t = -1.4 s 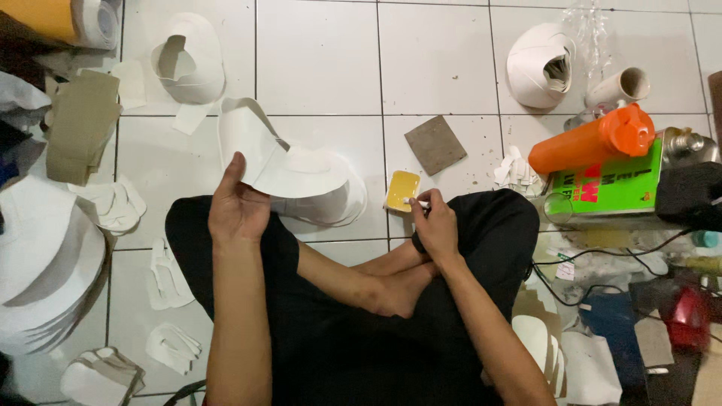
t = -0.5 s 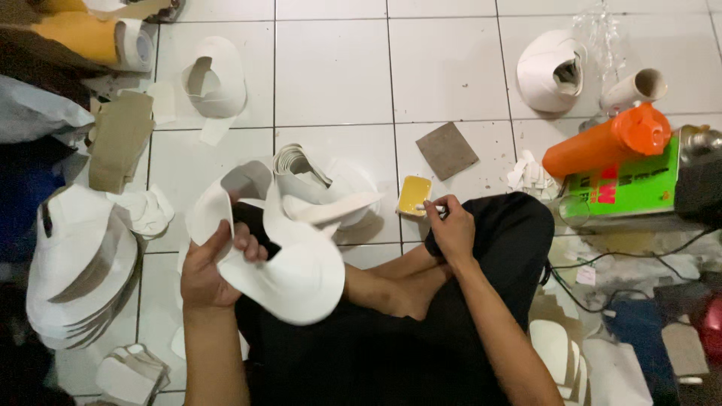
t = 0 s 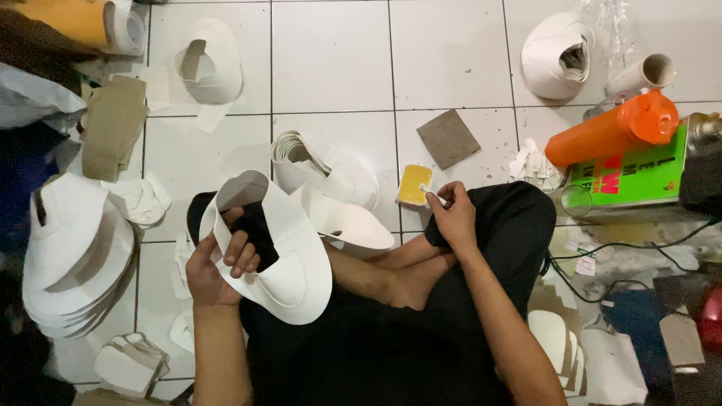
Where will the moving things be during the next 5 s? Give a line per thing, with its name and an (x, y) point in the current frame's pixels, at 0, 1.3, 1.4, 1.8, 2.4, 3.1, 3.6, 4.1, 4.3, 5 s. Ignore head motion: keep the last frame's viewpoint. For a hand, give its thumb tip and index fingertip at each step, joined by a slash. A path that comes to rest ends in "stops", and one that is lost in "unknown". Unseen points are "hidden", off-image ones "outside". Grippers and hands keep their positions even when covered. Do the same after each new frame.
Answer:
white shoe upper: (271, 248) (134, 270) (207, 268) (366, 272) (372, 297) (373, 299) (379, 302) (378, 299) (376, 301) (385, 297)
white shoe upper: (342, 220) (336, 220) (340, 221) (322, 209) stops
white glue applicator stick: (434, 196) hidden hidden (454, 265) (459, 270) (455, 283) (452, 279) (447, 299) (455, 282) (436, 317)
left hand: (213, 239)/(237, 221) (62, 272)/(97, 239) (152, 264)/(205, 234) (370, 276)/(363, 235) (380, 299)/(388, 265) (379, 293)/(385, 259) (381, 291)/(388, 257) (376, 279)/(378, 250) (379, 281)/(384, 252) (370, 264)/(369, 229)
right hand: (431, 201)/(443, 200) (362, 262)/(379, 226) (366, 266)/(384, 232) (466, 296)/(476, 281) (457, 281)/(458, 267) (450, 291)/(447, 279) (445, 288)/(439, 278) (437, 307)/(432, 299) (446, 290)/(440, 281) (432, 336)/(423, 322)

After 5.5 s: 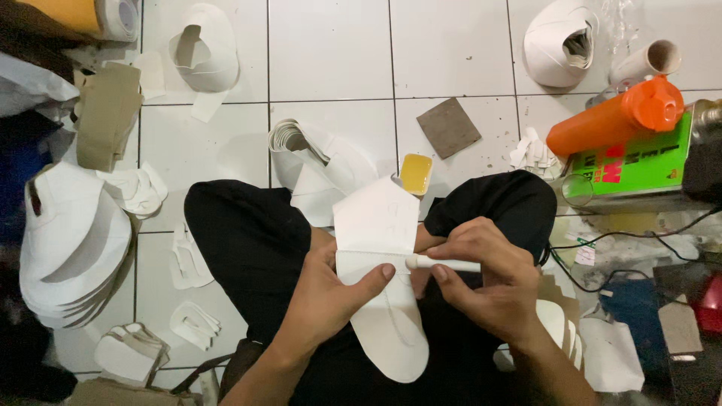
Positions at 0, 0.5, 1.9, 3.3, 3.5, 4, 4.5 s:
white shoe upper: (381, 271) (382, 271) (362, 271) (359, 249) stops
white glue applicator stick: (442, 264) (443, 258) (427, 331) (434, 254) (433, 261) (416, 281) (439, 307)
left hand: (392, 273)/(390, 254) (393, 276)/(392, 257) (366, 238)/(382, 242) (348, 278)/(358, 235) (348, 278)/(360, 235) (347, 270)/(365, 233) (342, 246)/(379, 233)
right hand: (434, 267)/(435, 261) (430, 267)/(429, 259) (428, 348)/(416, 347) (423, 259)/(428, 252) (424, 262)/(427, 256) (411, 288)/(410, 277) (435, 322)/(425, 310)

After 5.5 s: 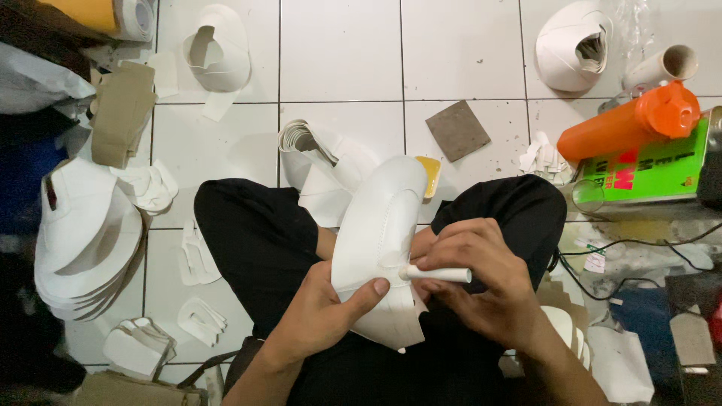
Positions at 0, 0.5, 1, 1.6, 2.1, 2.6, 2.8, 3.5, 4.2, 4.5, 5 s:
white shoe upper: (378, 248) (377, 252) (377, 248) (358, 229) (308, 214) (305, 205) (304, 204) (352, 221) (361, 229) (363, 231) (357, 226)
white glue applicator stick: (435, 274) (435, 289) (441, 303) (475, 204) (433, 178) (444, 173) (439, 191) (507, 209) (427, 242) (434, 238) (432, 245)
left hand: (384, 291)/(387, 292) (382, 286)/(384, 292) (375, 274)/(377, 256) (363, 282)/(364, 250) (301, 264)/(308, 233) (304, 262)/(311, 221) (307, 260)/(312, 222) (364, 274)/(364, 255) (376, 282)/(385, 256) (376, 285)/(383, 262) (372, 273)/(376, 247)
right hand: (425, 293)/(423, 274) (425, 299)/(421, 288) (430, 318)/(421, 303) (472, 209)/(473, 203) (427, 187)/(432, 183) (438, 178)/(447, 180) (433, 194)/(444, 201) (515, 216)/(507, 204) (426, 252)/(424, 243) (435, 248)/(433, 239) (432, 258)/(426, 248)

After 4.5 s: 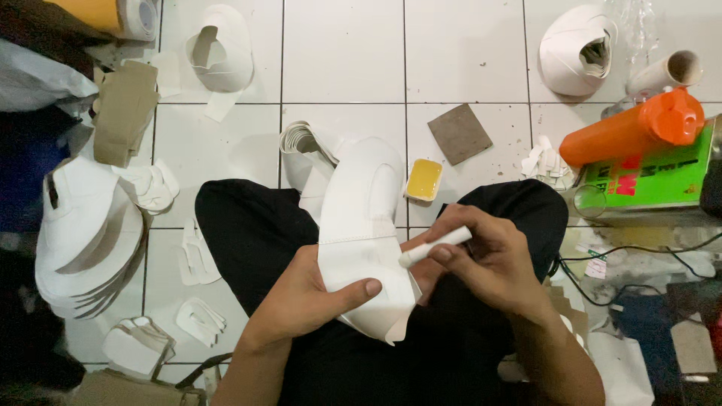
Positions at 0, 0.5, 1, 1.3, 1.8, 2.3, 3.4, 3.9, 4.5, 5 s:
white shoe upper: (363, 237) (358, 232) (331, 207) (320, 164) outside (298, 50) stops
white shoe upper: (310, 201) (310, 201) (310, 201) (310, 201) (310, 201) (310, 201) (310, 201) (310, 201) (312, 178) (350, 210)
white glue applicator stick: (434, 246) (433, 253) (484, 267) (519, 221) (519, 209) (506, 210) (477, 184) (437, 178) (441, 179) (434, 202)
left hand: (376, 292)/(383, 268) (372, 280)/(376, 254) (337, 240)/(340, 212) (303, 160)/(314, 137) outside (289, 63)/(270, 69) (298, 82)/(294, 68) (335, 225)/(305, 207) (296, 207)/(281, 172) (360, 193)/(354, 170)
right hand: (435, 256)/(433, 247) (432, 266)/(426, 256) (489, 278)/(476, 263) (529, 224)/(521, 219) (526, 209)/(519, 209) (514, 213)/(508, 210) (477, 187)/(475, 187) (432, 187)/(433, 181) (434, 185)/(438, 182) (431, 209)/(438, 204)

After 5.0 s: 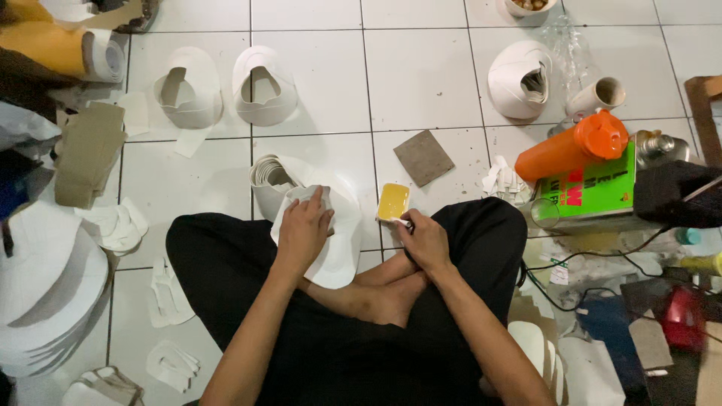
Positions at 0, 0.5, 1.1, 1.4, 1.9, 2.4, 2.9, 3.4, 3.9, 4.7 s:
white shoe upper: (319, 235) (323, 232) (276, 230) (241, 240) (331, 283) (353, 307) (362, 309) stops
white glue applicator stick: (402, 222) (412, 223) (412, 220) (409, 221) (459, 213) (434, 258) (449, 268) (457, 267) (449, 264) (436, 271)
left hand: (330, 218)/(323, 196) (329, 246)/(273, 223) (245, 241)/(252, 229) (220, 249)/(240, 219) (331, 278)/(352, 251) (353, 299)/(333, 254) (355, 299)/(361, 269) (363, 302)/(368, 266) (367, 308)/(375, 274) (363, 308)/(371, 274)
right hand: (399, 229)/(405, 224) (404, 223)/(417, 233) (405, 221)/(416, 231) (404, 219)/(413, 230) (470, 223)/(464, 215) (436, 267)/(435, 257) (453, 273)/(447, 266) (458, 276)/(456, 263) (449, 268)/(448, 261) (432, 278)/(432, 273)

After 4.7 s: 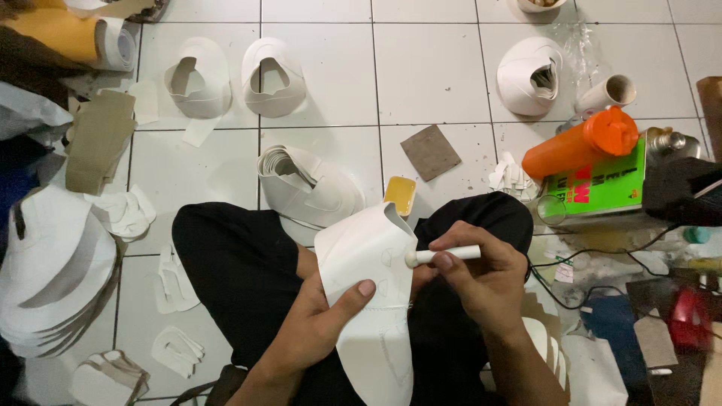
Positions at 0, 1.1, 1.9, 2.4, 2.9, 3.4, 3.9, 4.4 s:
white shoe upper: (368, 295) (371, 295) (364, 294) (365, 294) (355, 292) (363, 289) stops
white glue applicator stick: (442, 255) (441, 261) (430, 284) (427, 283) (446, 312) (414, 313) (422, 259) (412, 266)
left hand: (369, 290)/(377, 259) (365, 279)/(353, 239) (362, 273)/(354, 242) (361, 273)/(357, 241) (349, 253)/(358, 233) (346, 265)/(372, 250) (346, 289)/(357, 275) (346, 292)/(360, 279)
right hand: (438, 261)/(438, 257) (433, 266)/(433, 261) (416, 294)/(416, 290) (415, 291)/(416, 286) (442, 331)/(433, 323) (410, 329)/(405, 324) (416, 265)/(418, 259) (402, 277)/(401, 269)

